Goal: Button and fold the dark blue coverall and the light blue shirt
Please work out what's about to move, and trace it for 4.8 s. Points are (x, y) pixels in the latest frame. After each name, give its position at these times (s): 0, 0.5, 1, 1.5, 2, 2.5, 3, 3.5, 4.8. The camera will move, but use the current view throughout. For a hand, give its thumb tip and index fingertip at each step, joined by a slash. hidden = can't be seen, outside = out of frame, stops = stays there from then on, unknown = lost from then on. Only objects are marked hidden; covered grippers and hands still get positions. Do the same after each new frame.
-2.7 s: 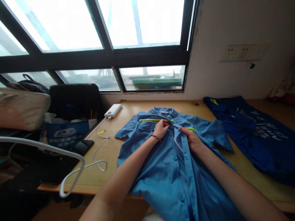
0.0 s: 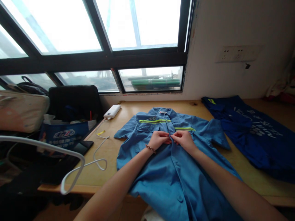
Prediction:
light blue shirt with a yellow stripe: (176, 159) (176, 159) (176, 159) (176, 159) (176, 159) (178, 152) (179, 141) (182, 142) (180, 147)
left hand: (172, 138)/(171, 137) (171, 136)/(165, 136) (171, 136)/(165, 134) (173, 137)/(169, 134) (171, 136)/(167, 132) (172, 129)/(169, 125) (170, 121)/(169, 118) (176, 140)/(176, 138) (176, 134)/(173, 136)
right hand: (171, 135)/(172, 138) (170, 139)/(172, 139) (170, 136)/(173, 139) (171, 133)/(172, 137) (166, 145)/(171, 149) (173, 151)/(173, 150) (181, 132)/(176, 131) (185, 129)/(182, 127) (174, 136)/(176, 138)

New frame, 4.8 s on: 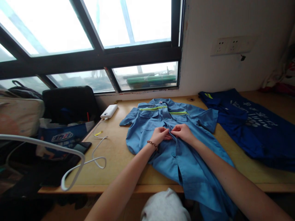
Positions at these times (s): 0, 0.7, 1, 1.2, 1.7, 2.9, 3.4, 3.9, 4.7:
light blue shirt with a yellow stripe: (177, 142) (176, 143) (177, 142) (176, 142) (177, 143) (177, 133) (179, 132) (179, 132) (176, 132)
left hand: (172, 130)/(170, 132) (170, 131)/(166, 131) (170, 133)/(166, 130) (170, 134)/(167, 129) (170, 134)/(169, 128) (168, 124)/(167, 119) (170, 128)/(169, 121) (172, 146)/(172, 144) (174, 138)/(169, 136)
right hand: (170, 132)/(172, 134) (169, 132)/(171, 131) (170, 129)/(173, 131) (171, 129)/(172, 131) (171, 128)/(175, 134) (172, 144)/(169, 140) (174, 141)/(167, 138) (181, 129)/(175, 128) (172, 134)/(169, 135)

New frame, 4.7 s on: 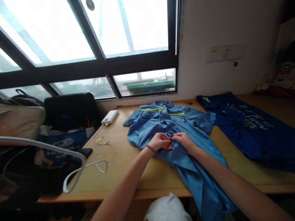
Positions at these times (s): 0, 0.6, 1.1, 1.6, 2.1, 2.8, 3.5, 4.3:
left hand: (174, 141)/(169, 140) (172, 137)/(168, 135) (173, 137)/(168, 137) (172, 137)/(167, 137) (169, 138)/(165, 136) (168, 137)/(165, 136) (171, 139)/(168, 134) (172, 143)/(170, 135)

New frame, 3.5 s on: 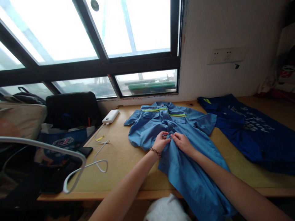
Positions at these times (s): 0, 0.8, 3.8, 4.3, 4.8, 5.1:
left hand: (172, 140)/(169, 135) (173, 144)/(171, 135) (177, 141)/(172, 144) (179, 165)/(175, 161) (176, 169)/(174, 161) (173, 154)/(174, 152)

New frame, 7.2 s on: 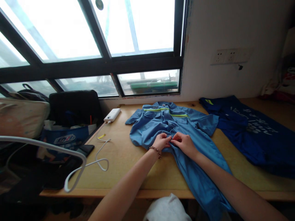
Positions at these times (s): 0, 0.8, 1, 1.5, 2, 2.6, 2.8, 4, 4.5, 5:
light blue shirt with a yellow stripe: (178, 136) (178, 136) (177, 136) (178, 137) (177, 137) (178, 136) (178, 137) (182, 153) (179, 162) (174, 173)
left hand: (174, 136)/(168, 138) (173, 138)/(168, 139) (173, 138)/(168, 138) (170, 140)/(168, 138) (171, 144)/(170, 137) (170, 140)/(171, 134) (171, 143)/(175, 134) (110, 176)/(111, 165) unknown
right hand: (171, 141)/(173, 141) (172, 141)/(173, 142) (172, 140)/(172, 141) (171, 141)/(172, 141) (173, 138)/(174, 142) (173, 135)/(176, 140) (173, 142)/(175, 139) outside unknown

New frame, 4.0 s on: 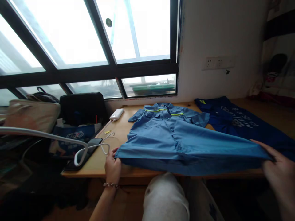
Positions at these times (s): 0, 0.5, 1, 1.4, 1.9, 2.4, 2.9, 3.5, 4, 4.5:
light blue shirt with a yellow stripe: (175, 139) (172, 145) (168, 152) (168, 150) (169, 149) (169, 150) (169, 147) (170, 149) stops

